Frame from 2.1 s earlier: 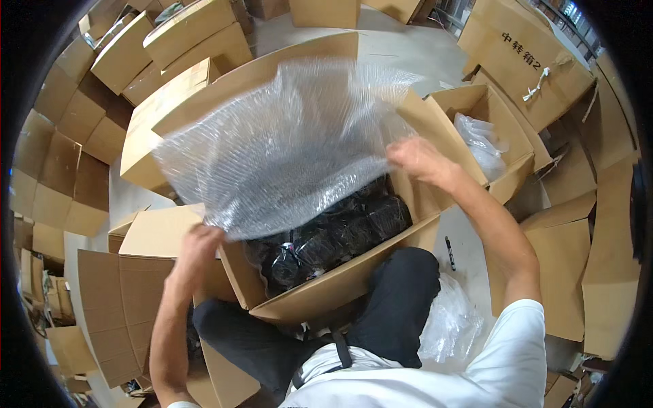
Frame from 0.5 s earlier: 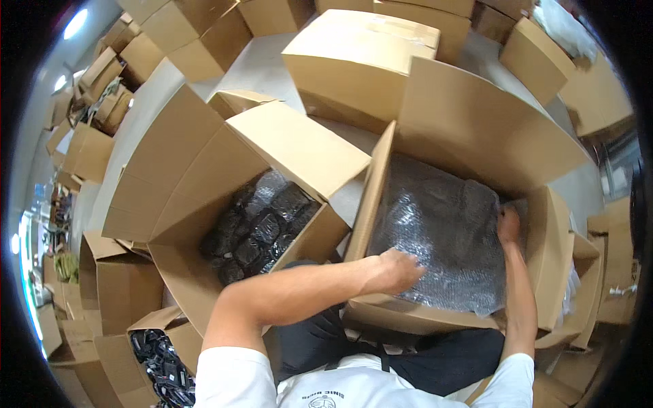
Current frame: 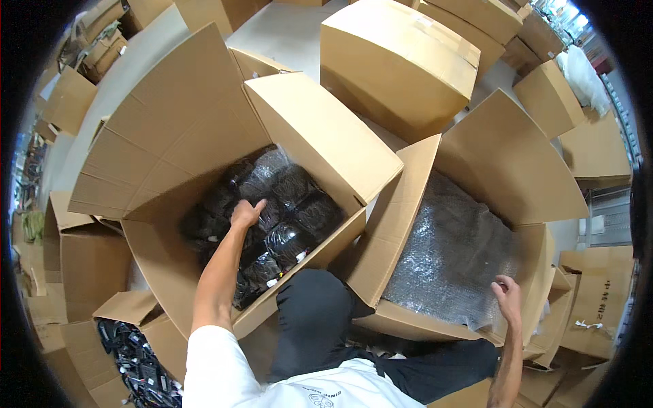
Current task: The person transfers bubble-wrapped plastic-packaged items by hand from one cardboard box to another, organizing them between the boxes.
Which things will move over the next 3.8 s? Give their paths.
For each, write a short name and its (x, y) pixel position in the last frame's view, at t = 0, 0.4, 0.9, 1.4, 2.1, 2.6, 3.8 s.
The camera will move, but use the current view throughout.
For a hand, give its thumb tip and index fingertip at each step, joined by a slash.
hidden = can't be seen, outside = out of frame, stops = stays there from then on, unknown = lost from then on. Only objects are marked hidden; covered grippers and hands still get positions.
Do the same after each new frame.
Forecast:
black plastic-wrapped part: (260, 214) (261, 182) (469, 199) (452, 199) (446, 195) (440, 191) (440, 191)
black plastic-wrapped part: (291, 187) (291, 187) (291, 187) (309, 189) (319, 151) (467, 207) (468, 210)
left hand: (272, 200)/(254, 202) (264, 173)/(254, 160) (278, 177)/(275, 177) (307, 189)/(293, 200) (322, 161)/(316, 154) (293, 186)/(289, 188) (287, 210)/(282, 200)
right hand: (498, 287)/(501, 280) (427, 250)/(430, 221) (481, 189)/(481, 180) (448, 195)/(459, 185) (466, 200)/(453, 172) (486, 204)/(483, 197) (516, 221)/(512, 217)

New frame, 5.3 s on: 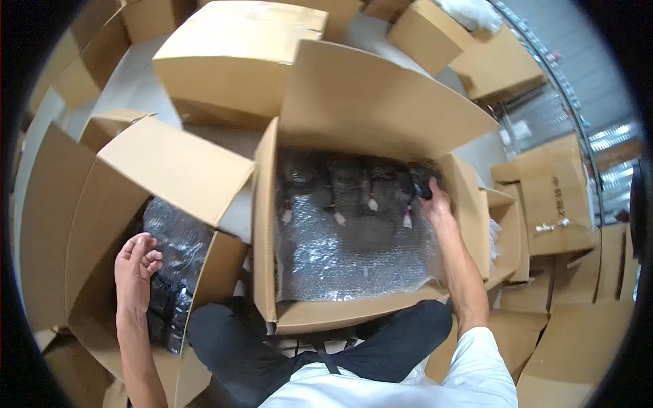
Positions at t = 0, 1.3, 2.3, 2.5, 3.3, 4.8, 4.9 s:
black plastic-wrapped part: (422, 182) (409, 185) stops
black plastic-wrapped part: hidden (266, 240) (299, 232) stops
black plastic-wrapped part: hidden hidden (135, 268) (229, 241) (349, 226) stops
black plastic-wrapped part: hidden hidden hidden hidden (150, 320) (397, 218) (380, 225)
left hand: (150, 235)/(159, 233) (217, 263)/(199, 209) (134, 268)/(124, 252) (172, 278)/(165, 215) (156, 313)/(156, 319) (155, 233)/(159, 218) (116, 258)/(119, 253)
right hand: (435, 181)/(431, 181) (274, 250)/(278, 181) (312, 245)/(307, 220) (257, 313)/(238, 196) (376, 224)/(380, 215) (408, 211)/(400, 203) (396, 220)/(388, 216)

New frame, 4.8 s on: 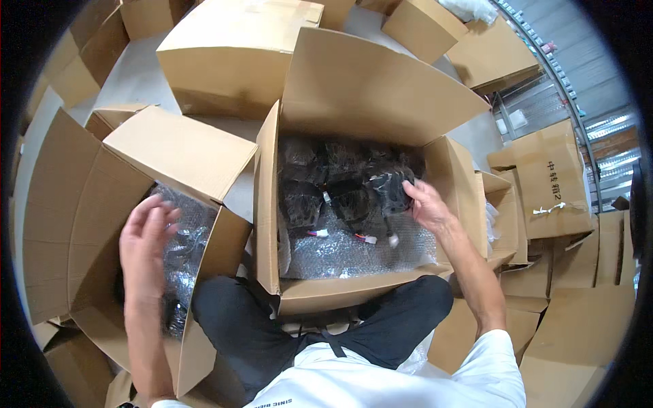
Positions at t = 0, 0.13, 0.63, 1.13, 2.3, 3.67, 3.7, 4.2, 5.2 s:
black plastic-wrapped part: (391, 191) (375, 203) (382, 207) stops
black plastic-wrapped part: hidden hidden (145, 258) (128, 204) (410, 211) stops
black plastic-wrapped part: (131, 229) (131, 229) (131, 229) hidden (153, 216) (302, 257) stops
black plastic-wrapped part: (121, 287) (121, 287) (121, 287) (121, 287) (121, 287) (123, 299) (125, 297) (107, 256) (352, 250)
left hand: (156, 213)/(160, 199) (116, 246)/(119, 242) (133, 261)/(139, 269) (120, 242)/(109, 226) (134, 221)/(134, 221) (133, 290)/(132, 301) (132, 291)/(133, 301) (95, 276)/(98, 280) (148, 289)/(147, 292)
right hand: (402, 186)/(393, 180) (390, 199)/(382, 196) (414, 213)/(417, 210) (312, 223)/(305, 186) (433, 217)/(438, 211) (328, 263)/(333, 236) (328, 264)/(332, 236) (305, 235)/(305, 221) (366, 249)/(374, 236)

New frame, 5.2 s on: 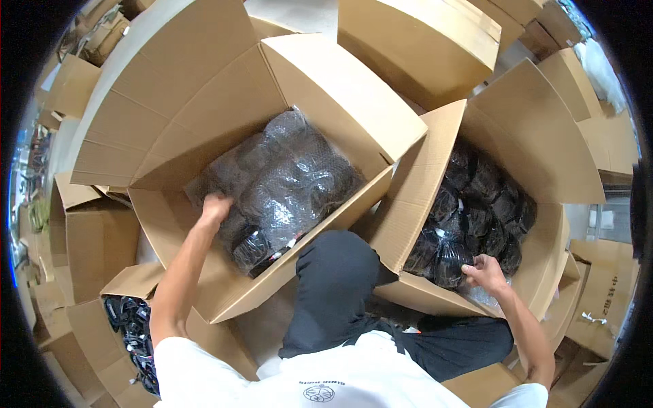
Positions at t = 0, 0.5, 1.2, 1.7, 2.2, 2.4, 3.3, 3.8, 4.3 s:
black plastic-wrapped part: (251, 248) (255, 249) (505, 266) (477, 277) (477, 277) (477, 277) (477, 277) (477, 277) hidden
bubble wrap sheet: (278, 186) (278, 186) (278, 186) (275, 185) (309, 149) (478, 234) (556, 307) stops
black plastic-wrapped part: hidden hidden hidden hidden hidden hidden (259, 187) (270, 158) (507, 256)
left hand: (233, 197)/(228, 199) (253, 231)/(250, 231) (399, 176)/(392, 153) (266, 204)/(250, 191) (271, 148)/(269, 149) (414, 275)/(406, 257) (270, 179)/(262, 180) (277, 159)/(268, 159) (459, 248)/(470, 200)
right hand: (463, 267)/(472, 259) (469, 259)/(477, 241) (496, 277)/(510, 252) (485, 281)/(487, 286) (493, 263)/(501, 239) (436, 305)/(502, 231) (532, 324)/(536, 321) (545, 278)/(552, 266) (498, 289)/(543, 233)

